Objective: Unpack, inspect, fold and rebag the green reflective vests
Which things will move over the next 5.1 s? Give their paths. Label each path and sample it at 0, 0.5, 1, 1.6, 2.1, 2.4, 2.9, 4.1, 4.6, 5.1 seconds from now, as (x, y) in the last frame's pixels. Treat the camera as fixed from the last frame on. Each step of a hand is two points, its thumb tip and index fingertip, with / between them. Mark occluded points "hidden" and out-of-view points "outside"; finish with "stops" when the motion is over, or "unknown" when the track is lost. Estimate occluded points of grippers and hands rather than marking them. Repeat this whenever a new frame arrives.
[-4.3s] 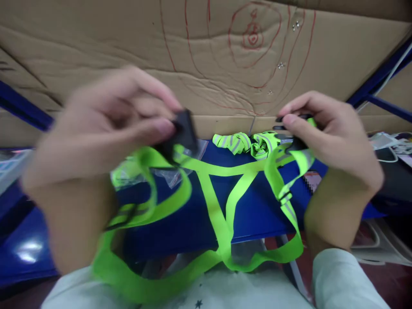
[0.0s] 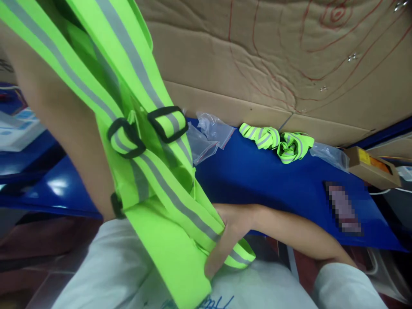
green reflective strap vest: (151, 159) (133, 165) (240, 162) (258, 171) (251, 177) (251, 178) (253, 178) (254, 181) (256, 179) (261, 192)
right hand: (227, 296)/(186, 264) (246, 274)/(236, 276) (302, 204)/(290, 192) (213, 205)/(216, 159) (192, 199)/(197, 168) (194, 195)/(193, 169) (199, 188)/(191, 176) (212, 176)/(208, 174) (202, 190)/(190, 179) (194, 198)/(191, 181)

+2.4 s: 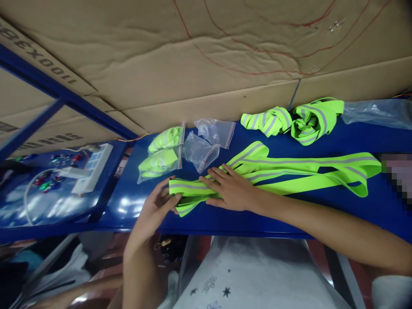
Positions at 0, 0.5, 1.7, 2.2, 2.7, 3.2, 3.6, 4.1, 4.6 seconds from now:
green reflective strap vest: (264, 173) (265, 172) (266, 176) (266, 176) (278, 187) (276, 185) (281, 189) (276, 186) (279, 190)
left hand: (181, 196)/(175, 177) (191, 213)/(182, 182) (206, 194)/(204, 180) (192, 193)/(182, 175) (194, 187)/(191, 169) (202, 189)/(199, 181) (210, 189)/(196, 175) (202, 184)/(193, 168) (226, 189)/(224, 172)
right hand: (205, 203)/(201, 177) (209, 196)/(201, 184) (219, 181)/(216, 179) (213, 197)/(201, 188) (206, 206)/(201, 190) (206, 207)/(206, 184) (229, 206)/(230, 174) (236, 194)/(229, 174) (236, 199)/(234, 177)

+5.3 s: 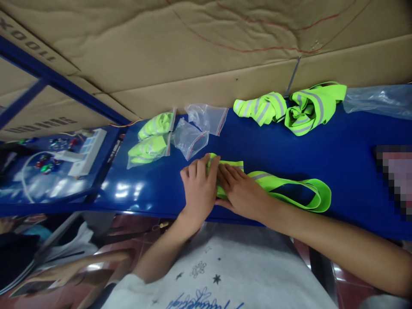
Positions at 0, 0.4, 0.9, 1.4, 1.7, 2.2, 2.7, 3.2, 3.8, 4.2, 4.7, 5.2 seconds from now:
green reflective strap vest: (254, 179) (248, 179) (225, 176) (224, 174) (221, 171) (218, 174) (218, 176) (218, 172) (222, 168) (226, 163) (223, 159) (220, 165)
left hand: (213, 172)/(216, 158) (220, 176)/(216, 160) (215, 173)/(206, 157) (215, 178)/(214, 164) (210, 174)/(201, 153) (212, 182)/(191, 161) (206, 179)/(187, 155) (215, 171)/(209, 152) (217, 163)/(217, 149) (225, 166)/(231, 151) (227, 165)/(216, 146) (215, 158)/(220, 143)
right hand: (214, 200)/(215, 172) (216, 194)/(220, 175) (224, 183)/(225, 162) (220, 184)/(220, 152) (224, 177)/(224, 155) (221, 166)/(216, 148) (221, 163)/(217, 159) (223, 180)/(222, 167) (226, 182)/(224, 166) (236, 175)/(230, 164) (233, 175)/(232, 166) (236, 176)/(232, 171)

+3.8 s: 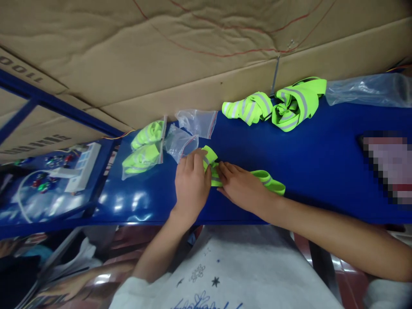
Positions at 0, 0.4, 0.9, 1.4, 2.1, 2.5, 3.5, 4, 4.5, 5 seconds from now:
green reflective strap vest: (214, 170) (218, 165) (215, 161) (213, 168) (213, 163) (216, 166) (218, 145) (229, 138) (228, 148) (228, 161)
clear plastic zip bag: (180, 142) (180, 142) (180, 142) (180, 142) (180, 142) (180, 142) (180, 142) (180, 142) (198, 147) (192, 161)
left hand: (209, 166)/(208, 152) (216, 168)/(221, 153) (219, 167)/(207, 149) (207, 161)/(210, 146) (215, 176)/(205, 149) (216, 177)/(209, 155) (217, 147)/(213, 130) (174, 159)/(175, 130) (212, 163)/(209, 128) (218, 180)/(217, 137)
right hand: (220, 184)/(217, 168) (229, 176)/(223, 166) (227, 177)/(225, 168) (229, 177)/(225, 173) (222, 159)/(222, 145) (212, 169)/(216, 147) (218, 148)/(227, 137) (225, 136)/(236, 126) (223, 144)/(233, 137) (220, 156)/(229, 150)

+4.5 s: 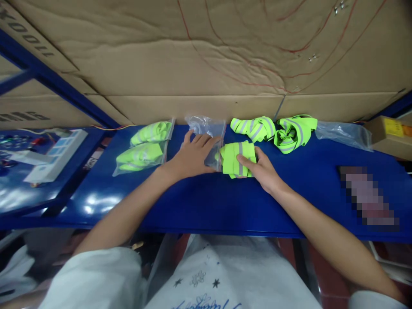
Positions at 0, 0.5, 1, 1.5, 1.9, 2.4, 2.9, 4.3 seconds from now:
green reflective strap vest: (238, 160) (235, 171) (238, 164) (242, 163) (243, 154) (241, 152) (232, 165) (230, 164)
clear plastic zip bag: (206, 154) (199, 166) (204, 169) (204, 170) (204, 167) (201, 165) (200, 171) (197, 171)
left hand: (218, 171)/(221, 139) (222, 188)/(227, 148) (230, 193)/(232, 148) (231, 192)/(230, 147) (229, 183)/(229, 146) (229, 175)/(218, 139) (231, 188)/(229, 148) (232, 186)/(224, 144)
right hand: (236, 155)/(242, 150) (230, 166)/(236, 162) (234, 163)/(241, 156) (235, 156)/(240, 152) (243, 148)/(244, 144) (238, 154)/(248, 142) (230, 164)/(238, 155) (227, 166)/(237, 154)

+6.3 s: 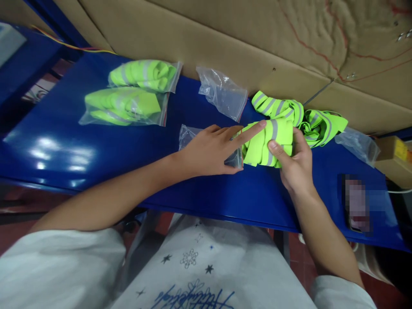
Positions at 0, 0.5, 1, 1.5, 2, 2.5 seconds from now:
green reflective strap vest: (266, 142) (255, 152) (253, 155) (255, 157) (256, 158) (249, 163)
clear plastic zip bag: (210, 148) (208, 149) (210, 150) (206, 158) (197, 157) (208, 160)
left hand: (240, 164)/(261, 124) (240, 173)/(259, 127) (247, 179)/(269, 131) (244, 175)/(235, 147) (237, 173)/(236, 141) (242, 191)/(258, 137)
right hand: (266, 144)/(277, 129) (251, 156)/(264, 137) (250, 155)/(256, 141) (248, 168)/(263, 144) (249, 169)/(264, 143) (247, 162)/(254, 150)

